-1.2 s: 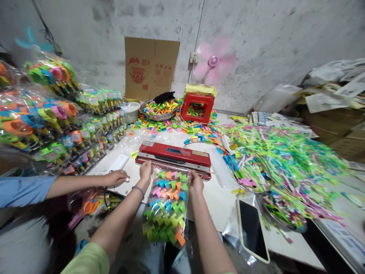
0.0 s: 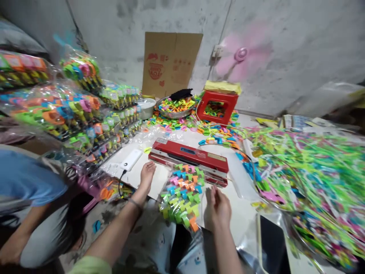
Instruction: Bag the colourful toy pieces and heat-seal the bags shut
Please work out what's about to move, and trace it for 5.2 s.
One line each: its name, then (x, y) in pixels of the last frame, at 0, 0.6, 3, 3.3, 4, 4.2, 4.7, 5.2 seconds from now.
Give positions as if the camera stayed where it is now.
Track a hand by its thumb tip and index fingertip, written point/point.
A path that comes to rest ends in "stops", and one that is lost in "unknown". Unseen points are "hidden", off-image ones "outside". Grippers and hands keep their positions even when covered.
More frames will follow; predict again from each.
clear plastic bag of colourful toy pieces: (182, 195) (182, 195) (183, 194) (181, 194) (179, 197) (179, 198) (175, 201) (173, 201)
left hand: (154, 165)/(151, 162) (150, 178)/(149, 176) (168, 203)/(170, 201) (161, 161)/(159, 166) (164, 161)/(162, 161) (157, 161)/(155, 160) (201, 161)/(206, 164) (199, 147)/(200, 148)
right hand: (216, 187)/(217, 190) (212, 214)/(216, 214) unknown

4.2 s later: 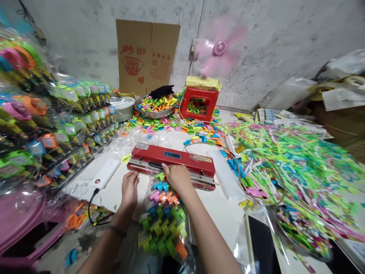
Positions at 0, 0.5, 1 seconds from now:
clear plastic bag of colourful toy pieces: (164, 215) (160, 220) (158, 220)
left hand: (137, 172)/(134, 171) (186, 166)/(191, 169) (183, 151)/(184, 152)

